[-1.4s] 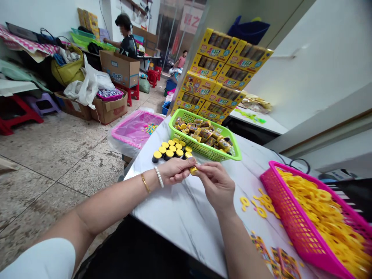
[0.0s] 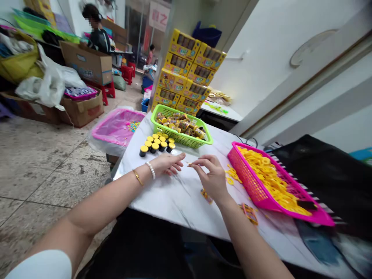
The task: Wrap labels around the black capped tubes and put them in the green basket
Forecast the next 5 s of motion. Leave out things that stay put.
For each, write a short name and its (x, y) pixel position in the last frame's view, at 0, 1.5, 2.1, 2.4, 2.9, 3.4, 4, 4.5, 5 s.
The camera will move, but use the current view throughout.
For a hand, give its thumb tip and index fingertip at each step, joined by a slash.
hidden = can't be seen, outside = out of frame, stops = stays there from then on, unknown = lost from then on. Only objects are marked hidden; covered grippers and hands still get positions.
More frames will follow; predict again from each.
colorful printed label sleeve: (191, 165) (179, 155) (169, 164) (165, 168) (157, 174) (126, 165) (132, 152) (130, 152) (135, 150)
left hand: (188, 154)/(182, 166) (181, 151)/(178, 156) (157, 161)/(157, 162) (158, 164)/(160, 165) (160, 173)/(159, 171) (122, 162)/(124, 162) (125, 151)/(127, 150) (125, 153)/(126, 152) (121, 149)/(122, 148)
right hand: (193, 165)/(193, 166) (181, 153)/(180, 159) (172, 159)/(168, 166) (169, 164)/(166, 173) (160, 174)/(160, 182) (139, 151)/(138, 148) (145, 144)/(145, 146) (142, 145)/(145, 148) (140, 152)/(145, 145)

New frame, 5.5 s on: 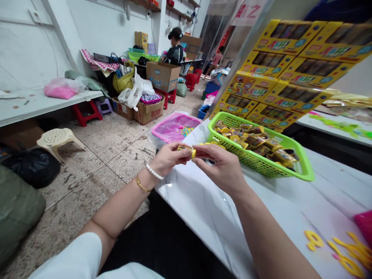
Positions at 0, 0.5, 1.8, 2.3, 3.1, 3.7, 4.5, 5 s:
black tube with yellow cap: (187, 153) (186, 154) (203, 176) (230, 159) (229, 181) (229, 181) (236, 183) hidden
colorful printed label sleeve: (184, 150) (183, 154) (203, 175) (230, 159) (228, 170) (225, 182) (236, 183) hidden
colorful printed label sleeve: hidden hidden hidden (270, 247) (202, 190) (202, 185) (191, 170) (187, 173)
left hand: (195, 152)/(190, 150) (193, 155)/(189, 153) (201, 165)/(202, 178) (210, 180)/(205, 183) (208, 186)/(201, 190) (195, 179)/(195, 186) (194, 171)/(191, 173) (192, 167)/(186, 171)
right hand: (193, 158)/(190, 149) (188, 160)/(189, 153) (209, 173)/(211, 168) (270, 230)/(271, 232) (202, 187)/(208, 176) (209, 180)/(205, 190) (232, 177)/(231, 174) (227, 156)/(231, 157)

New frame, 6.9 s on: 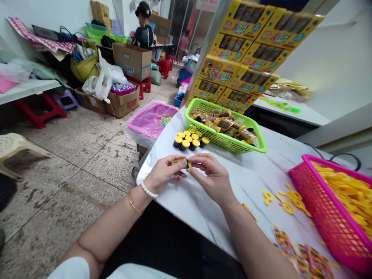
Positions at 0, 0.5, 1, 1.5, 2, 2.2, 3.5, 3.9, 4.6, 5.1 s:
black tube with yellow cap: (185, 164) (183, 164) (181, 165) (179, 168) (179, 166) (181, 170) (179, 176) stops
colorful printed label sleeve: (180, 163) (181, 165) (179, 164) (179, 167) (178, 165) (180, 169) (179, 175) stops
left hand: (189, 161)/(187, 160) (184, 164)/(181, 161) (183, 161)/(181, 162) (182, 160)/(179, 166) (182, 168)/(181, 163) (184, 170)/(182, 164) (184, 161)/(181, 175) stops
right hand: (189, 168)/(187, 160) (188, 170)/(189, 163) (184, 172)/(187, 165) (183, 173)/(185, 166) (183, 171)/(185, 167) (184, 171)/(183, 169) (184, 179)/(186, 174) stops

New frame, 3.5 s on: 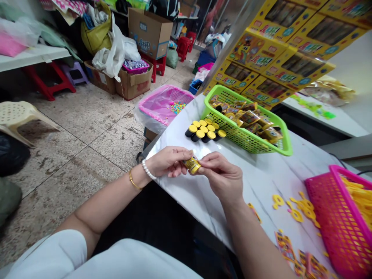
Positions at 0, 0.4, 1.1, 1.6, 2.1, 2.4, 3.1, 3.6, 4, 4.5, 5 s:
black tube with yellow cap: (192, 165) (193, 163) (192, 164) (191, 165) (192, 156) (192, 156) (192, 156) (199, 150) (248, 141) (230, 142) (230, 144)
colorful printed label sleeve: (191, 164) (192, 162) (192, 163) (190, 164) (191, 156) (189, 154) (188, 154) (197, 149) (247, 139) (229, 141) (228, 142)
left hand: (200, 151)/(192, 165) (200, 151)/(192, 166) (199, 151)/(191, 165) (199, 152)/(191, 164) (195, 146)/(187, 155) (201, 157)/(193, 155) (198, 158)/(194, 153) (207, 147)/(195, 147) (257, 149)/(248, 139) (239, 132)/(220, 142) (243, 144)/(229, 144)
right hand: (197, 169)/(200, 165) (197, 167)/(199, 166) (193, 168)/(197, 166) (196, 168)/(197, 166) (193, 164)/(199, 153) (195, 160)/(196, 158) (195, 160)/(196, 157) (202, 156)/(204, 150) (255, 142)/(244, 145) (235, 145)/(233, 143) (237, 141)/(226, 148)

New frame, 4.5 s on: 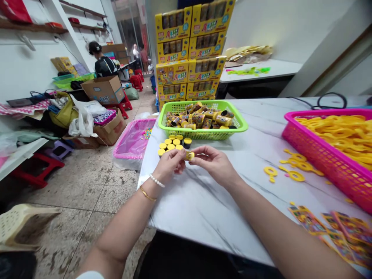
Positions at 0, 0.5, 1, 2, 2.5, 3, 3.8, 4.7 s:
black tube with yellow cap: (188, 156) (190, 158) (188, 163) (185, 166) (186, 166) (183, 169) (188, 148) hidden
colorful printed label sleeve: (187, 156) (188, 157) (186, 161) (184, 165) (186, 165) (181, 169) (188, 148) hidden
left hand: (187, 147)/(186, 158) (194, 156)/(191, 156) (188, 147)/(187, 164) (189, 148)/(185, 167) (189, 151)/(187, 167) (185, 159)/(184, 163) (191, 154)/(182, 152) (204, 169)/(199, 170)
right hand: (190, 159)/(194, 154) (192, 153)/(192, 160) (192, 164)/(196, 162) (188, 171)/(188, 169) (189, 172)/(185, 173) (185, 174)/(181, 170) (188, 148)/(194, 142) (228, 178)/(236, 181)

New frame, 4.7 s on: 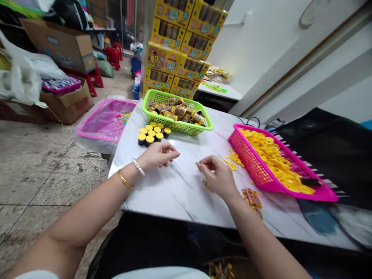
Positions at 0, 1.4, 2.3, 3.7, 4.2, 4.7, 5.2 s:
colorful printed label sleeve: (198, 164) (177, 150) (148, 155) (141, 151) (143, 150) (143, 157) (144, 154)
black tube with yellow cap: hidden hidden (160, 141) (150, 148) (152, 149) (146, 157) (147, 154)
left hand: (181, 154)/(176, 155) (176, 143)/(173, 149) (147, 152)/(147, 154) (140, 147)/(138, 150) (139, 146)/(138, 148) (153, 155)/(148, 152) (154, 156)/(151, 152)
right hand: (196, 163)/(200, 166) (179, 143)/(178, 153) (159, 142)/(159, 137) (150, 152)/(154, 145) (151, 151)/(158, 144) (152, 159)/(151, 151) (150, 162)/(153, 156)

